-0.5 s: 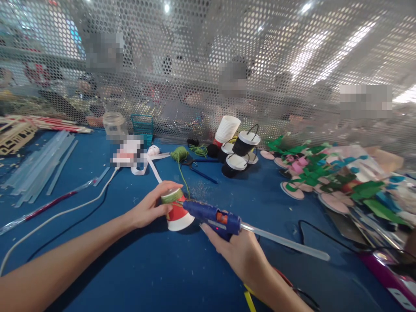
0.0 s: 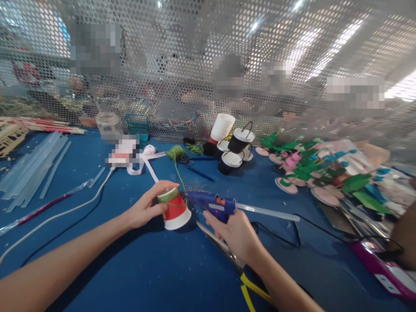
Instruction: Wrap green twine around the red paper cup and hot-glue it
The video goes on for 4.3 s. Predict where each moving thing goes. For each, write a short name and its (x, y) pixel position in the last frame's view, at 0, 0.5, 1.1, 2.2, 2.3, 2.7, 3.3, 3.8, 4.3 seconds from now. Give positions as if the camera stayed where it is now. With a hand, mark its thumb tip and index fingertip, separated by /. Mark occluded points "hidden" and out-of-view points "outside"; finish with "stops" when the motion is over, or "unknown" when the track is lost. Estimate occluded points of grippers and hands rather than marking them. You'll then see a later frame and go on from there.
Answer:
red paper cup: (174, 209) (175, 208) (175, 210) (179, 213) (179, 212) (179, 211) (177, 210) (180, 216) (188, 211)
blue hot glue gun: (214, 204) (234, 185) (237, 200) stops
ball of green twine: (176, 153) (176, 153) (175, 156) (176, 161) (175, 160) (175, 159) (176, 157) (175, 159) (175, 161)
left hand: (170, 203)/(179, 188) (171, 204)/(179, 188) (174, 208)/(183, 190) (183, 214)/(186, 191) (183, 213)/(186, 190) (182, 212)/(185, 190) (180, 212)/(185, 190) (183, 216)/(188, 189) (190, 215)/(194, 190)
right hand: (204, 211)/(207, 220) (228, 190)/(231, 201) (184, 209)/(187, 212) (190, 206)/(191, 213) (190, 206)/(191, 213) (193, 201)/(194, 209) (191, 197)/(192, 203) (191, 197)/(193, 203) (201, 199)/(200, 202)

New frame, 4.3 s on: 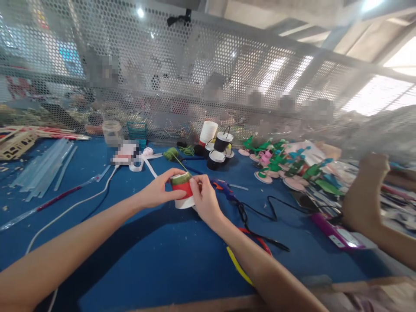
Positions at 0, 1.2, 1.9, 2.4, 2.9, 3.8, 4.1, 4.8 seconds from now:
red paper cup: (183, 192) (182, 200) (182, 199) (180, 200) (178, 202) (183, 221) (183, 213) (181, 203)
blue hot glue gun: (222, 186) (222, 186) (222, 186) (222, 186) (222, 186) (222, 186) (222, 186) (219, 175)
left hand: (185, 192)/(187, 176) (182, 195)/(185, 184) (183, 196)/(184, 184) (182, 194)/(183, 186) (179, 198)/(183, 188) (188, 213)/(195, 200) (185, 206)/(188, 176) (182, 198)/(183, 169)
right hand: (192, 181)/(192, 185) (190, 188)/(190, 192) (189, 188)/(189, 193) (188, 189)/(189, 194) (193, 188)/(187, 187) (186, 161)/(178, 159) (211, 164)/(203, 164) (221, 189)/(223, 184)

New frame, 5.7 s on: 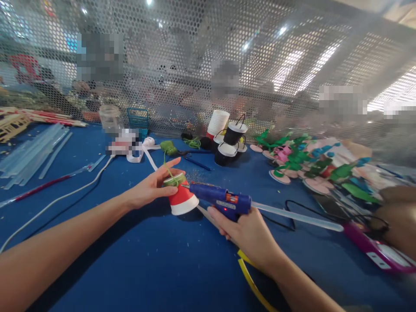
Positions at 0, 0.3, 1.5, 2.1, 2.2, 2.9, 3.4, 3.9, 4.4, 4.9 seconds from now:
blue hot glue gun: (224, 199) (223, 198) (224, 196) (220, 201) (220, 201) (224, 196) (219, 199) (223, 189) (224, 191) (219, 197)

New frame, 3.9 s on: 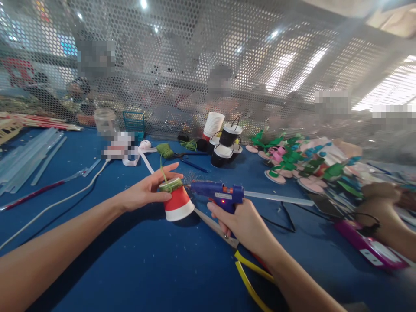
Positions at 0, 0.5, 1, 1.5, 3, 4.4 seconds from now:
red paper cup: (176, 200) (175, 200) (176, 200) (175, 200) (175, 203) (194, 201)
blue hot glue gun: (219, 192) (220, 194) (215, 200) (219, 194) hidden (223, 189)
left hand: (172, 195)/(179, 165) (173, 197)/(180, 165) (173, 195)/(179, 164) (173, 195)/(179, 164) (174, 201)/(179, 160) (171, 180)/(170, 172)
right hand: (208, 205)/(215, 216) (207, 207)/(216, 220) (202, 212)/(208, 222) (206, 205)/(215, 218) (179, 173)/(181, 181) (204, 179)/(204, 190)

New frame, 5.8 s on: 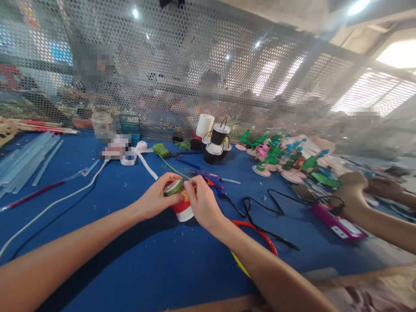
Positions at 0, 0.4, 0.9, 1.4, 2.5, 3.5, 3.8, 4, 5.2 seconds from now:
blue hot glue gun: (214, 182) (214, 182) (214, 182) (214, 182) (212, 178) (213, 200) (210, 202) (210, 202) (215, 197)
left hand: (185, 195)/(182, 182) (186, 196)/(186, 182) (185, 198)/(188, 182) (181, 196)/(186, 183) (176, 201)/(185, 168) (174, 193)/(179, 167) stops
right hand: (187, 182)/(189, 189) (188, 181)/(189, 187) (189, 180)/(190, 186) (188, 184)/(188, 190) (212, 187)/(215, 185) (206, 205)/(201, 208) (204, 206)/(201, 210) (204, 206)/(202, 209) (207, 204)/(204, 209)

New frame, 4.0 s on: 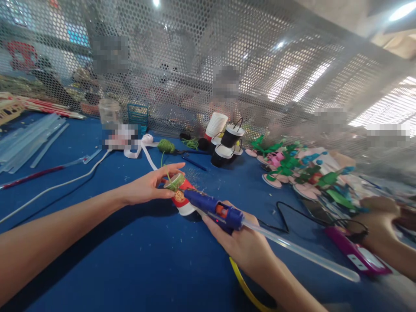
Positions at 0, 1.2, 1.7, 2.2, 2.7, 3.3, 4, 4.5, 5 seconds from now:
blue hot glue gun: (215, 208) (221, 204) (221, 203) (221, 203) (222, 199) (223, 197) (220, 206) (224, 199) (223, 191)
right hand: (208, 212)/(206, 216) (212, 210)/(208, 216) (213, 212)/(209, 213) (211, 210)/(209, 212) (210, 211)/(214, 219) (212, 205)/(213, 210) (210, 213)/(209, 219) (211, 208)/(218, 218) (213, 201)/(217, 209)

